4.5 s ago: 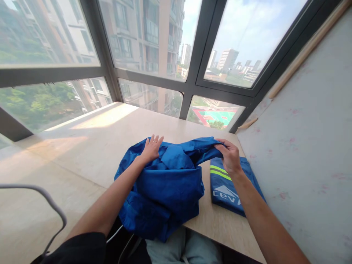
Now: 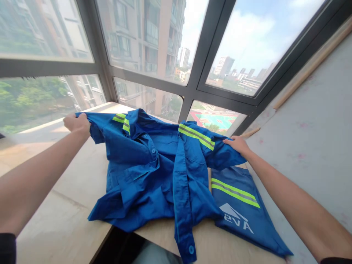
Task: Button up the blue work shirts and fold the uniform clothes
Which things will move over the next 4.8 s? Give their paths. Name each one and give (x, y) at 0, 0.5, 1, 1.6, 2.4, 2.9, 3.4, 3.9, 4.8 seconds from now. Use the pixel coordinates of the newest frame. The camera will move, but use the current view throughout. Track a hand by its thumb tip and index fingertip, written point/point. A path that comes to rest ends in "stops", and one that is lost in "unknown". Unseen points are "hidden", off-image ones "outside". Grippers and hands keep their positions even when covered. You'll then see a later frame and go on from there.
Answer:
blue short-sleeved button-up work shirt: (162, 167) (162, 171) (163, 173) (162, 174) (169, 178) (170, 180) (169, 183) (169, 187) (163, 188)
left hand: (92, 110)/(100, 118) (137, 151)/(130, 146) (168, 175)/(164, 166) (143, 202)/(131, 192) (152, 211)/(157, 206) (151, 203)/(150, 198) (133, 227)/(152, 199) (124, 245)/(138, 244) (127, 190)/(102, 187)
right hand: (223, 141)/(228, 143) (196, 163)/(193, 156) (185, 205)/(183, 189) (190, 201)/(186, 190) (182, 248)/(181, 204) (216, 193)/(212, 191) (221, 202)/(225, 194) (241, 194)/(243, 189) (171, 228)/(166, 219)

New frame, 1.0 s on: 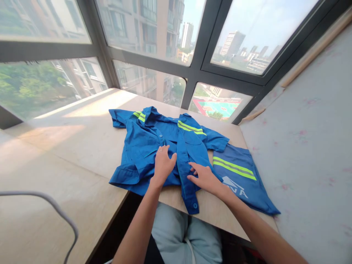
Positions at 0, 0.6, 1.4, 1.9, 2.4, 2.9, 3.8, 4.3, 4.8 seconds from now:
blue short-sleeved button-up work shirt: (168, 150) (167, 151) (174, 154) (175, 155) (174, 157) (174, 160) (169, 162) (168, 161) (170, 164)
left hand: (173, 152)/(169, 145) (152, 174)/(141, 166) (160, 180)/(164, 176) (159, 172)/(158, 170) (145, 191)/(159, 171) (139, 202)/(150, 202) (137, 163)/(115, 162) (149, 159)/(141, 158) (166, 186)/(173, 186)
right hand: (188, 176)/(187, 164) (193, 171)/(189, 164) (186, 207)/(185, 175) (216, 164)/(212, 163) (220, 172)/(224, 166) (238, 166)/(241, 162) (177, 192)/(172, 186) (159, 213)/(153, 191) (208, 171)/(209, 175)

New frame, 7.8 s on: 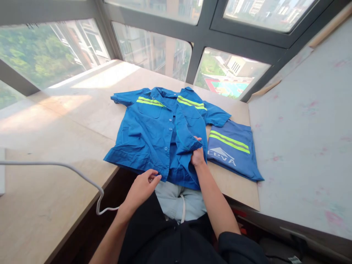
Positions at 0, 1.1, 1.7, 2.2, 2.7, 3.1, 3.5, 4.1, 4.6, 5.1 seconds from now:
blue short-sleeved button-up work shirt: (167, 134) (165, 130) (164, 129) (162, 128) (162, 128) (161, 126) (163, 128) stops
left hand: (161, 176)/(159, 175) (170, 164)/(167, 166) (164, 152)/(165, 155) (168, 158)/(166, 151) (168, 157)/(168, 158) (170, 152)/(169, 157) (171, 156)/(171, 159) (173, 156)/(171, 157) (174, 157)/(172, 160) (167, 156)/(170, 152)
right hand: (195, 137)/(190, 140) (182, 158)/(177, 151) (176, 153)/(173, 151) (178, 152)/(175, 149) (168, 147)/(165, 145) (178, 145)/(174, 143) (174, 150)/(172, 146) stops

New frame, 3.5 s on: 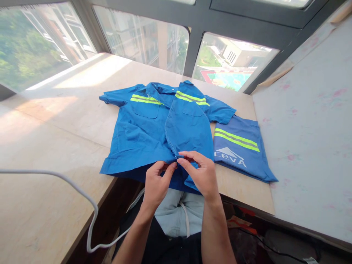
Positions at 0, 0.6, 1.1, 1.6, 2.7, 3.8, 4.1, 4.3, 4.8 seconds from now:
left hand: (176, 164)/(175, 167) (178, 166)/(176, 166) (179, 167)/(177, 170) (171, 165)/(174, 159) (179, 162)/(177, 159) (178, 163)/(169, 164) (180, 165)/(172, 167) (179, 165)/(170, 170) (180, 164)/(175, 163)

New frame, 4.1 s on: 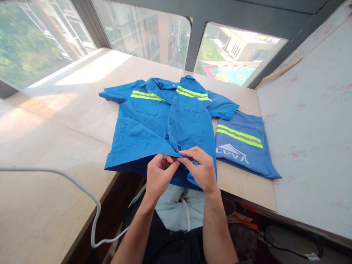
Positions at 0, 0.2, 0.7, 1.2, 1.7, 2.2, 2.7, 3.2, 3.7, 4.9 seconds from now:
blue short-sleeved button-up work shirt: (166, 127) (166, 126) (166, 126) (166, 127) (166, 127) (166, 127) (167, 127) (167, 129) (167, 130) (162, 137)
left hand: (180, 161)/(172, 163) (180, 161)/(170, 166) (180, 160)/(176, 159) (180, 163)/(184, 159) (181, 162)/(183, 157) (177, 162)/(180, 159) (174, 162)/(174, 162) (139, 165)/(156, 164) (122, 156)/(125, 157) (147, 174)/(146, 167)
right hand: (181, 157)/(177, 153) (183, 156)/(178, 153) (184, 154)/(180, 152) (185, 154)/(181, 150) (185, 153)/(183, 149) (182, 155)/(180, 151) (179, 156)/(177, 154) (175, 161)/(173, 153) (190, 181)/(190, 160) (217, 178)/(210, 174)

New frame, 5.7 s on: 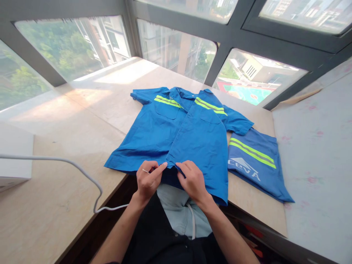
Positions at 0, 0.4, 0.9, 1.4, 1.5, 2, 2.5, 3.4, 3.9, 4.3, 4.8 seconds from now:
left hand: (162, 166)/(158, 165) (169, 180)/(170, 177) (170, 171)/(167, 168) (164, 181)/(164, 175) (163, 183)/(165, 177) (177, 187)/(184, 186) (180, 153)/(182, 148) (179, 153)/(181, 156) (177, 157)/(181, 154) (178, 158)/(179, 155) (181, 156)/(181, 158)
right hand: (181, 170)/(174, 164) (182, 177)/(175, 176) (189, 171)/(183, 167) (206, 151)/(206, 142) (204, 148)/(202, 138) (187, 146)/(176, 145) (194, 150)/(189, 150) (185, 158)/(182, 160) stops

